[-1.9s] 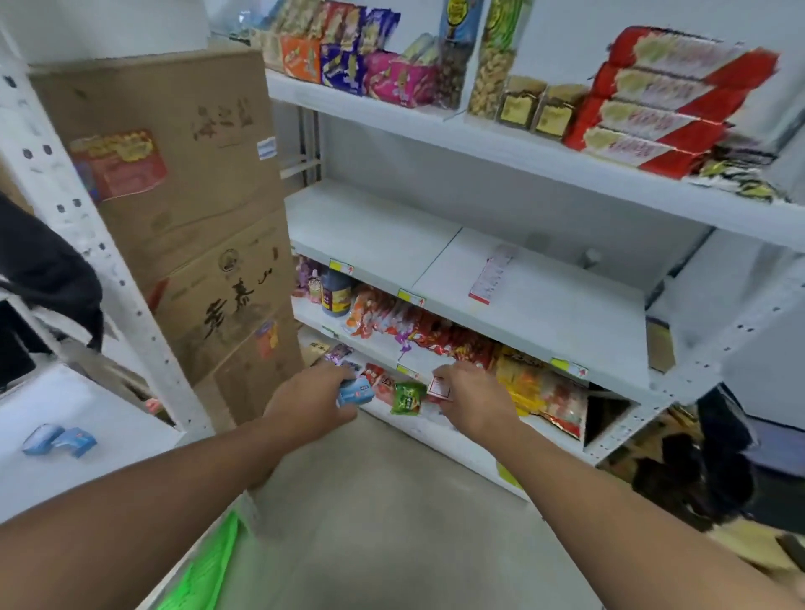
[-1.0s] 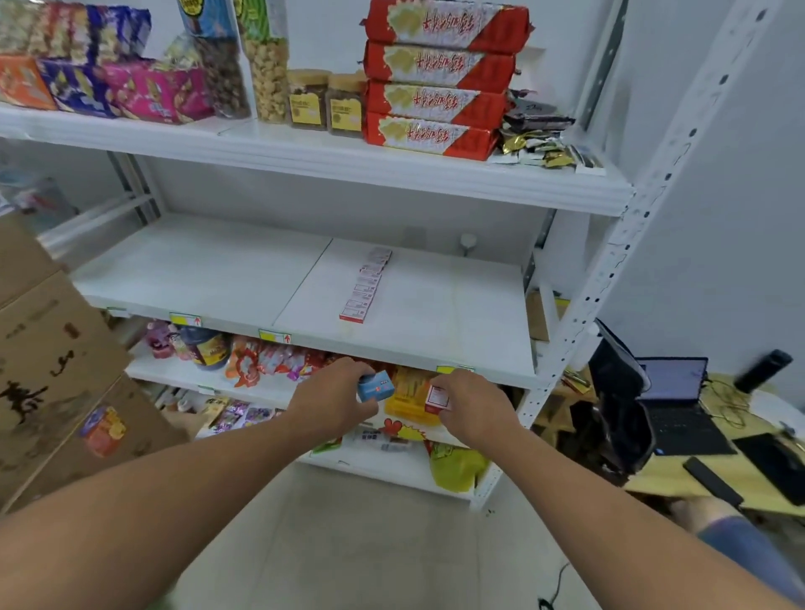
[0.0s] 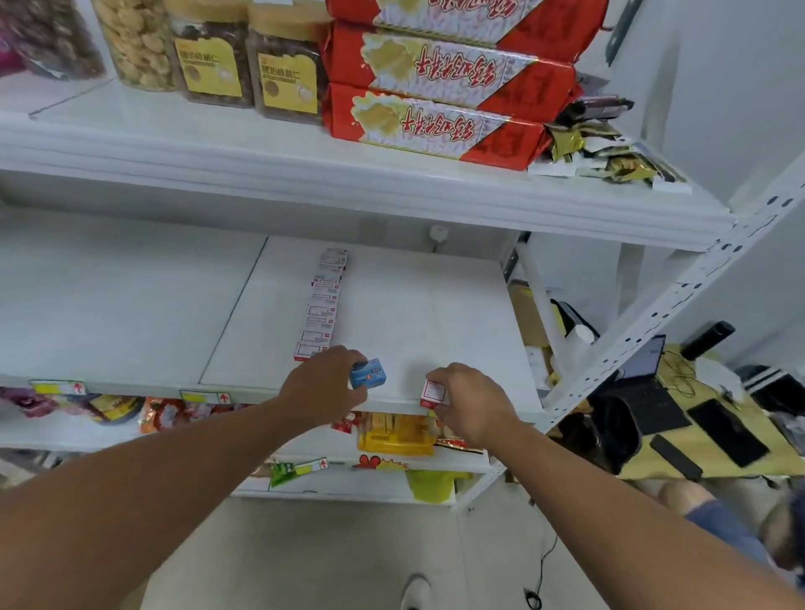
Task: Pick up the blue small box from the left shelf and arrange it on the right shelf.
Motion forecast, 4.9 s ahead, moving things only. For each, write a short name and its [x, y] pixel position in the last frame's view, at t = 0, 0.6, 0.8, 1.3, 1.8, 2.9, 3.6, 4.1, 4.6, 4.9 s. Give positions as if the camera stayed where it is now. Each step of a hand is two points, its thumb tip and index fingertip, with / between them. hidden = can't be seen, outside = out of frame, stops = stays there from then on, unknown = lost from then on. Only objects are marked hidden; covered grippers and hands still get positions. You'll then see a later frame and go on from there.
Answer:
small blue box: [367, 374] [382, 324] [390, 318] [391, 329] [389, 325] [390, 325] [390, 309] stops
small red and white box: [434, 392] [422, 369] [423, 371] [413, 373] [389, 359] [389, 344] [391, 324] stops
left hand: [364, 386]/[365, 356] [378, 333]/[377, 320] [384, 325]/[386, 313] [370, 342]/[381, 311] [354, 375]/[356, 353] [365, 318]/[379, 321] [373, 289]/[381, 303] [377, 308]/[366, 298] [359, 320]/[349, 297] [359, 323]/[339, 296]
right hand: [438, 405]/[428, 373] [439, 369]/[420, 353] [438, 369]/[420, 351] [424, 375]/[407, 361] [391, 363]/[387, 342] [410, 316]/[417, 320] [409, 293]/[391, 308] [407, 309]/[416, 306] [399, 320]/[408, 297] [409, 327]/[417, 293]

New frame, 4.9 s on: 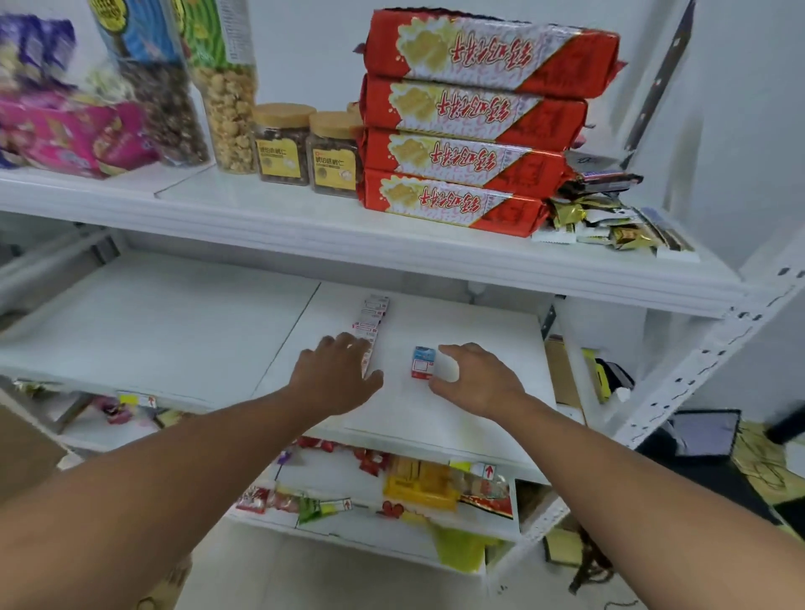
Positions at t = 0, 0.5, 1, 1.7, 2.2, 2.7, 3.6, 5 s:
left hand: [382, 370]/[367, 342] [377, 477]/[349, 429] outside unknown
right hand: [429, 377]/[441, 344] [422, 469]/[420, 405] outside/[234, 536] unknown

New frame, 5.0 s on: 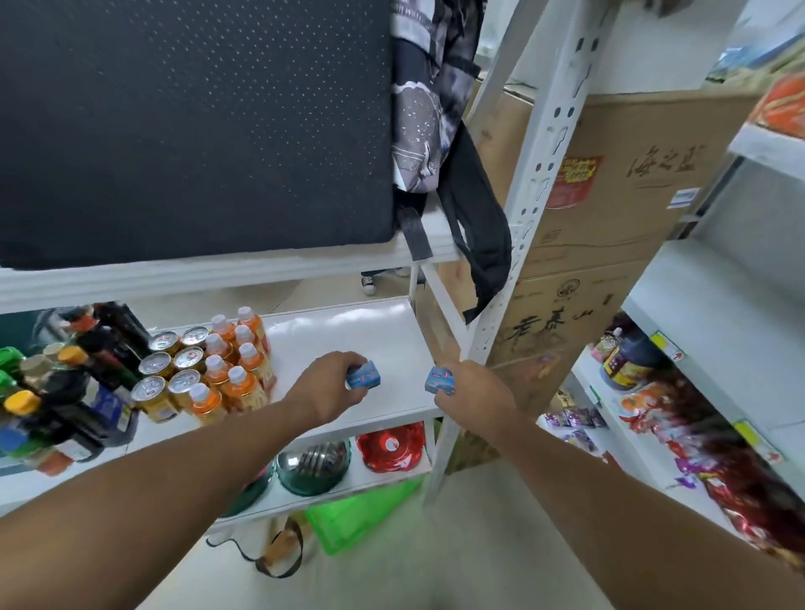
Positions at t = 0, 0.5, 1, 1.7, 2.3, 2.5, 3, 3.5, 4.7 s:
small blue box: [364, 376] [425, 448] [639, 516] outside outside outside outside outside outside
small blue box: [440, 380] [536, 477] outside outside outside outside outside outside outside
left hand: [363, 391]/[364, 369] [420, 468]/[429, 445] [641, 545]/[663, 513] outside outside outside outside outside outside
right hand: [444, 394]/[446, 389] [536, 498]/[540, 476] outside outside outside outside outside outside outside

